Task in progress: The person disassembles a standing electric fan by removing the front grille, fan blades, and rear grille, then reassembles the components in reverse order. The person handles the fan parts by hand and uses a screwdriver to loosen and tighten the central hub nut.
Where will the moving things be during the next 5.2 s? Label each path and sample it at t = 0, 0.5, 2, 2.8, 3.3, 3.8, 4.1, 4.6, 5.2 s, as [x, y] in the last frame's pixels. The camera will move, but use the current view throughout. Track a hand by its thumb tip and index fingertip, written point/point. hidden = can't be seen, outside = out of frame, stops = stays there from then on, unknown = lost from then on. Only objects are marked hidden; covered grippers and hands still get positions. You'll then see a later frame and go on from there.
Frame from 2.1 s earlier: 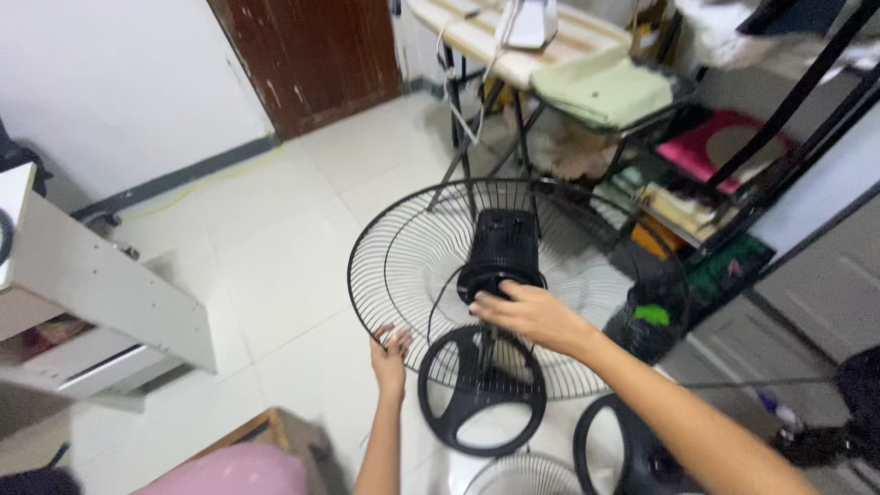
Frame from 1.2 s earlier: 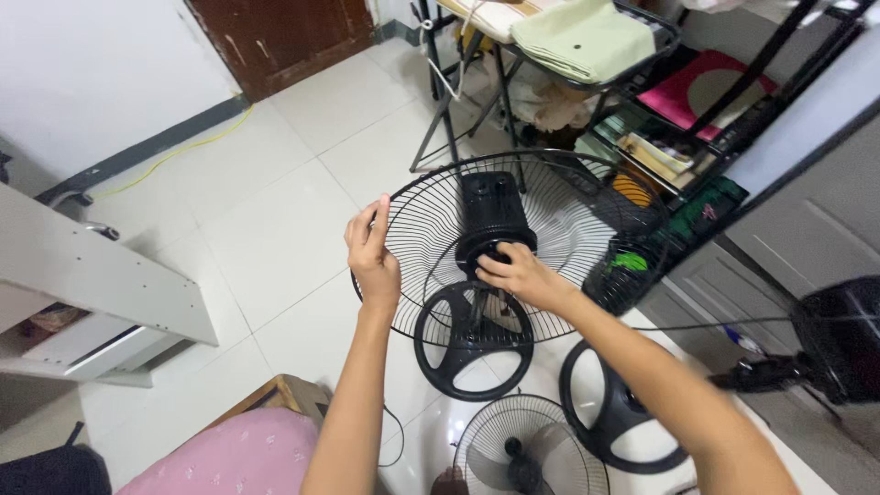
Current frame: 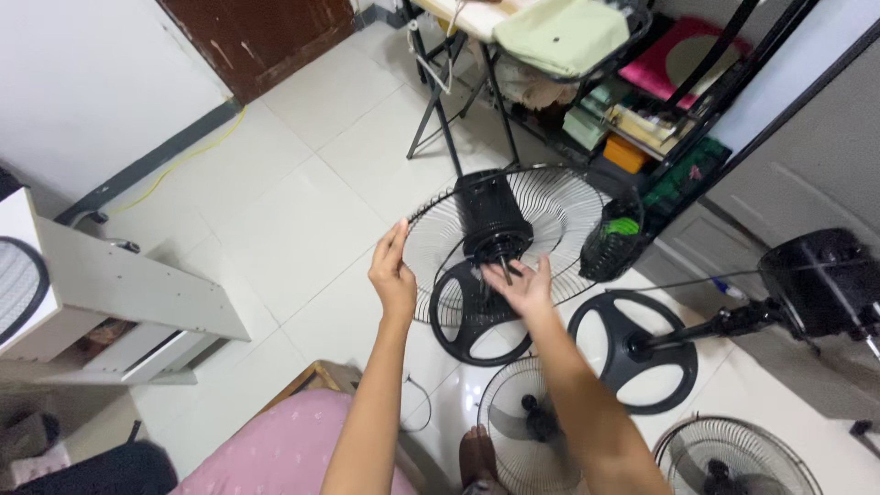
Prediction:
black wire rear fan grille: [509, 245] [509, 245] [499, 254] [506, 247] [498, 264] [498, 254] [494, 265] [503, 257] [499, 257]
black plastic grille lock nut: [499, 253] [505, 252] [490, 260] [502, 254] [496, 271] [491, 263] [488, 271] [494, 263] [495, 264]
left hand: [393, 263]/[402, 221] [394, 259]/[403, 215] [474, 271]/[478, 258] [489, 248]/[487, 257] [478, 283]/[479, 276] [468, 265]/[467, 258] [469, 260]/[467, 265] [480, 251]/[477, 265] [478, 261]/[475, 269]
right hand: [540, 252]/[510, 256] [504, 254]/[513, 250] [498, 256]/[505, 259] [519, 249]/[512, 258] [544, 266]/[523, 270] [499, 257]/[505, 262] [510, 276]/[520, 268] [502, 257]/[503, 261] [514, 261]/[495, 269]

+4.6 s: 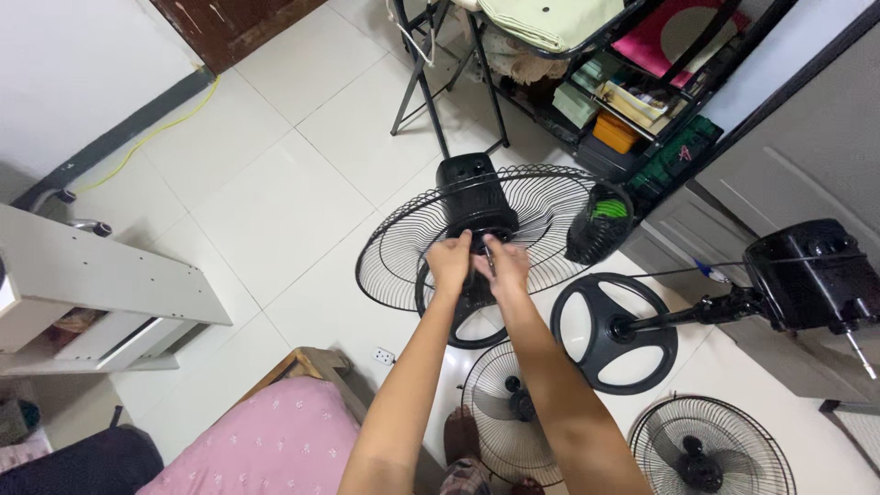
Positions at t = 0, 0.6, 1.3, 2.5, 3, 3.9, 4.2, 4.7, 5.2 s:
black plastic grille lock nut: [481, 243] [482, 245] [488, 243] [481, 247] [484, 246] [484, 251] [487, 267] [544, 340] [541, 393]
left hand: [467, 231]/[463, 246] [464, 241]/[461, 250] [467, 236]/[471, 256] [460, 245]/[463, 242] [461, 256]/[466, 269] [458, 245]/[467, 253] [472, 262]/[480, 267] [480, 330]/[496, 322] [490, 386]/[504, 383]
right hand: [489, 237]/[490, 242] [502, 242]/[482, 250] [510, 237]/[496, 244] [548, 251]/[515, 246] [558, 244]/[526, 240] [528, 243]/[502, 251] [503, 253]/[492, 255] [552, 340]/[549, 332] [536, 387]/[542, 385]

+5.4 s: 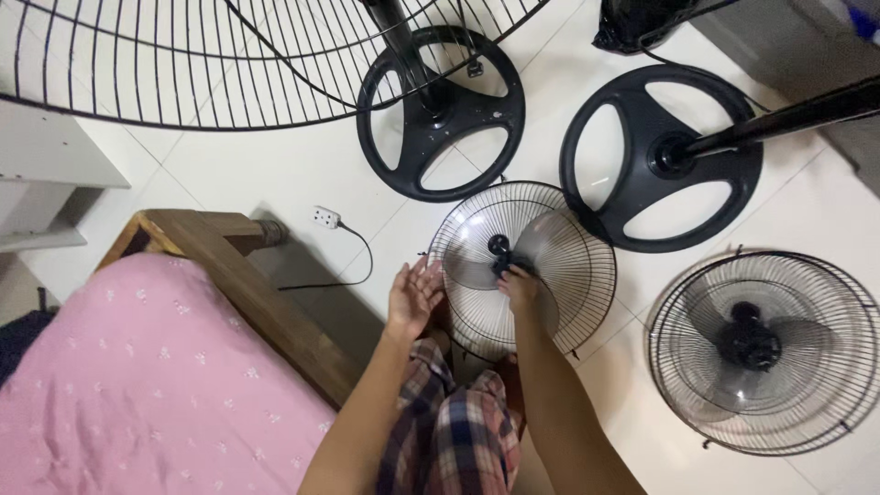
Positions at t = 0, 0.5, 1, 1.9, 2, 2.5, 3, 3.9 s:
black wire rear fan grille: [254, 41] [254, 41] [254, 41] [425, 80] [433, 130] [453, 254] [502, 295] [503, 266]
black plastic grille lock nut: [516, 261] [506, 256] [490, 248] stops
left hand: [407, 264]/[429, 256] [345, 209]/[390, 182] outside outside [9, 171]/[45, 161] [255, 365]/[272, 373] [345, 354]/[352, 347] [431, 302]/[428, 289]
right hand: [502, 263]/[507, 258] [516, 163]/[468, 151] outside unknown

